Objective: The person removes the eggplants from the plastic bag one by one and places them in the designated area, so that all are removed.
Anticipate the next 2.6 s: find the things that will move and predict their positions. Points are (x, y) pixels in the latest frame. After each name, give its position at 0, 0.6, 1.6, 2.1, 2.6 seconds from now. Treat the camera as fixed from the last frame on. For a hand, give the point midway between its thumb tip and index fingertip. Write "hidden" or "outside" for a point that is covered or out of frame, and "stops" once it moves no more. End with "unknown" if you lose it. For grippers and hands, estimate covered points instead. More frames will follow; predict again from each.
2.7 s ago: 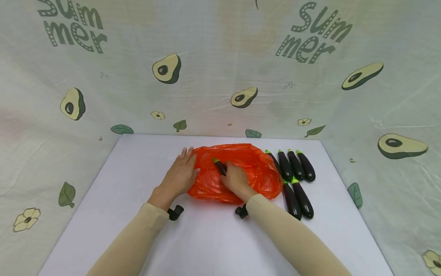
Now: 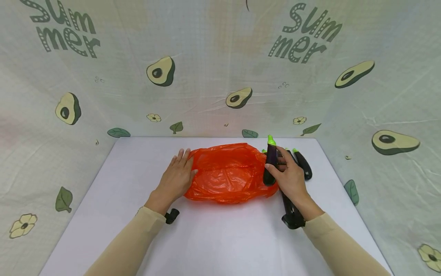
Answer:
dark purple eggplant with green stem: (271, 163) (313, 174) (315, 200) stops
right hand: (276, 156) (318, 167) (318, 191) stops

